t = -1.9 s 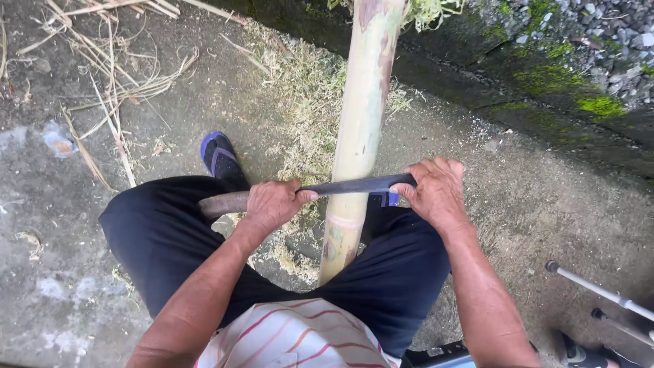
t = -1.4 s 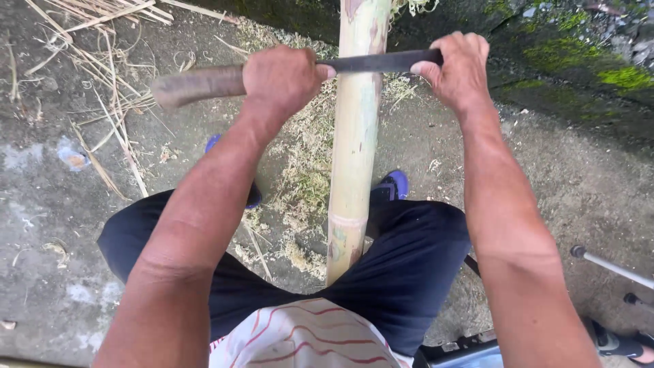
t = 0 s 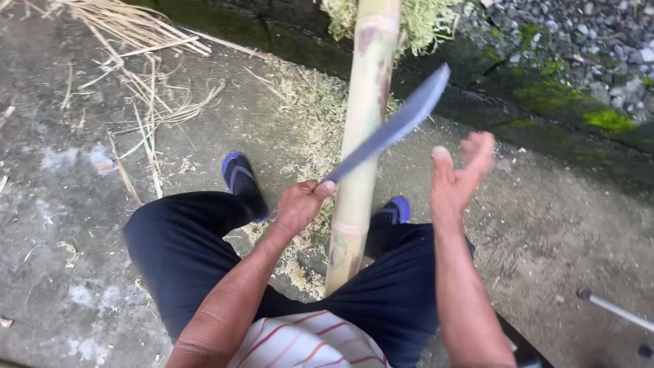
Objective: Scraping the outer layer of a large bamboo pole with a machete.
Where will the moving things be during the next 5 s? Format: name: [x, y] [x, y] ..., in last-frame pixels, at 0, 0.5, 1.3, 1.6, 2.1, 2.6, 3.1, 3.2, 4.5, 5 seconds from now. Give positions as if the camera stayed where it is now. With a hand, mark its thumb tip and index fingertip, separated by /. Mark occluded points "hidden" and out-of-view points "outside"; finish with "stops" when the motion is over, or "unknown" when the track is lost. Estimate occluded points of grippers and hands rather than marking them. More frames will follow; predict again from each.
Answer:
machete with wooden handle: [360, 155] [351, 149] [320, 162] [317, 121] [313, 47] [318, 92] [320, 105] [320, 51] [320, 97] [313, 205]
left hand: [335, 182]/[326, 200] [327, 182]/[317, 202] [308, 171]/[294, 184] [305, 125]/[288, 139] [303, 48]/[284, 63] [303, 97]/[286, 112] [298, 112]/[288, 131] [296, 61]/[289, 83] [296, 106]/[288, 122] [298, 214]/[291, 216]
right hand: [437, 148]/[479, 132] [347, 197]/[348, 199] [378, 148]/[395, 121] [384, 122]/[410, 104] [396, 44]/[417, 31] [383, 91]/[414, 81] [375, 97]/[403, 82] [383, 38]/[411, 24] [366, 90]/[399, 77] [358, 203]/[370, 180]

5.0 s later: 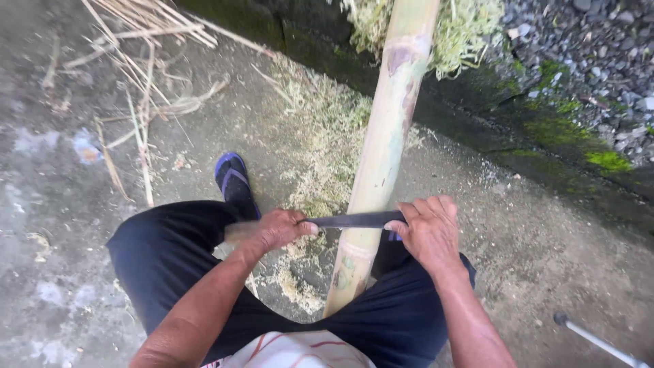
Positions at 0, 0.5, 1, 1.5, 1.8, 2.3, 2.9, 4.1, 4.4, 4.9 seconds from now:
machete with wooden handle: [337, 222] [354, 161] [244, 100] [247, 85] [246, 97] [298, 125] [294, 130] stops
large bamboo pole: [385, 138] [385, 138] [385, 138] [385, 138] [385, 138] [381, 131] [387, 122] [391, 107] stops
left hand: [319, 228]/[307, 227] [336, 198]/[332, 218] [263, 143]/[260, 158] [259, 132]/[253, 147] [262, 131]/[254, 144] [302, 154]/[291, 164] [299, 155]/[288, 167] [295, 157]/[286, 168] stops
right hand: [389, 226]/[403, 204] [354, 180]/[348, 181] [379, 103]/[416, 69] [428, 66]/[430, 75] [418, 133]/[412, 143] [361, 156]/[405, 127] [362, 155]/[406, 129] [392, 141]/[416, 120] [392, 141]/[411, 121] [389, 142]/[407, 122]

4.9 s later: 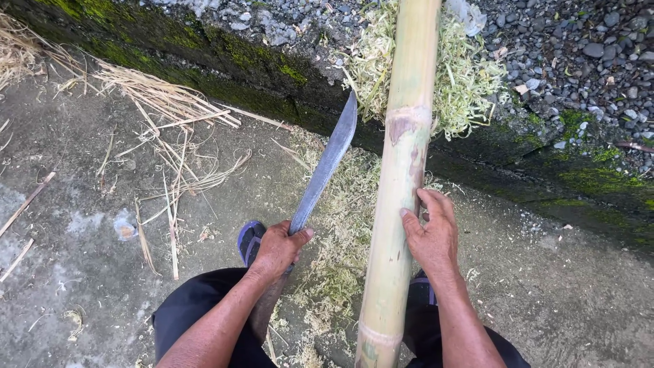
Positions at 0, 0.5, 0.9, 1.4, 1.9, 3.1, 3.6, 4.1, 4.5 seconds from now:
machete with wooden handle: [308, 204] [309, 207] [311, 205] [312, 204] [310, 207] [310, 209] [314, 213] [315, 217] [332, 212]
left hand: [311, 232]/[304, 242] [312, 233]/[304, 244] [315, 233]/[303, 245] [314, 234]/[305, 244] [314, 233]/[304, 244] [314, 236]/[304, 245] [316, 241]/[308, 252] [316, 249]/[306, 258] [332, 244]/[328, 250]
right hand: [404, 212]/[420, 192] [402, 212]/[418, 191] [401, 212]/[417, 190] [401, 211]/[417, 189] [399, 210]/[413, 188] [404, 210]/[416, 192] [410, 206]/[417, 191] outside [453, 233]/[455, 193]

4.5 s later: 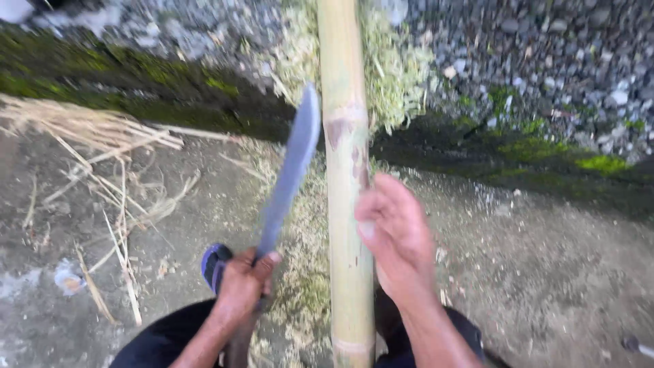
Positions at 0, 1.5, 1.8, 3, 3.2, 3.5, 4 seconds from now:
machete with wooden handle: [273, 220] [392, 205] [390, 207] [331, 190] [282, 152] [249, 139] [277, 137]
large bamboo pole: [348, 189] [348, 189] [348, 189] [348, 189] [346, 176] [347, 182] [348, 184]
right hand: [372, 234]/[375, 191] [392, 216]/[375, 216] [392, 215]/[374, 216] [337, 207]/[345, 185] [317, 225]/[350, 192] [318, 238]/[340, 205] [340, 233]/[349, 213]

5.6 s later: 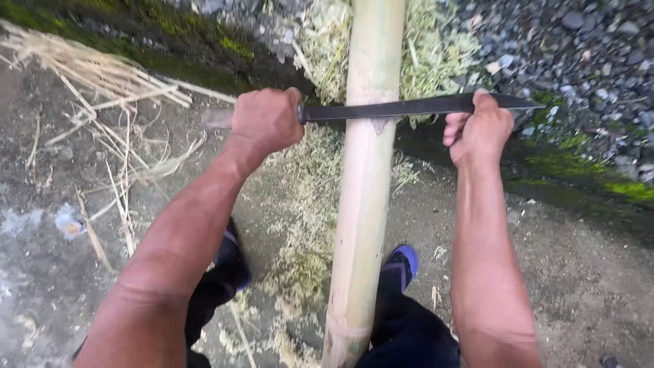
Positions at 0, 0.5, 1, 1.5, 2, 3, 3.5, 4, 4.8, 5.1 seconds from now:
machete with wooden handle: [370, 110] [370, 125] [368, 126] [372, 93] [374, 117] [384, 122] [383, 127] [382, 123] [376, 97] [376, 98]
left hand: [287, 125]/[286, 123] [288, 130]/[287, 130] [286, 134]/[282, 134] [291, 111]/[288, 106] [285, 131]/[286, 133] [294, 126]/[295, 131] [296, 130]/[294, 128] [297, 121]/[295, 118] [293, 115]/[290, 114] [299, 116]/[299, 111]
right hand: [484, 100]/[468, 110] [479, 102]/[463, 112] [478, 102]/[464, 113] [484, 65]/[472, 76] [481, 90]/[463, 106] [489, 94]/[469, 107] [494, 93]/[478, 104] [500, 101]/[478, 113] [490, 71]/[478, 84] [485, 87]/[474, 96]

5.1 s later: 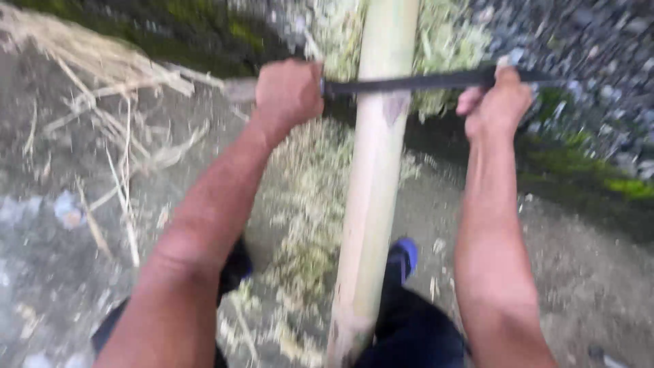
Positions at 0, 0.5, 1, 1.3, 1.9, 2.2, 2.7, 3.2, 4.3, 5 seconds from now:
machete with wooden handle: [390, 85] [397, 111] [402, 114] [402, 116] [402, 108] [399, 121] [402, 80] [398, 110] [403, 114] [392, 128]
left hand: [311, 99]/[311, 94] [309, 115]/[310, 117] [314, 126]/[312, 126] [313, 129]/[315, 125] [318, 126]/[319, 121] [312, 126]/[314, 121] [305, 101]/[309, 102] [302, 111]/[306, 104] [303, 110]/[304, 105] [305, 120]/[302, 116]
right hand: [501, 80]/[489, 88] [510, 87]/[490, 94] [508, 75]/[483, 92] [503, 79]/[479, 91] [494, 58]/[473, 73] [500, 78]/[474, 88] [514, 60]/[492, 72] [517, 79]/[502, 83] [514, 82]/[492, 92] [502, 111]/[480, 121]

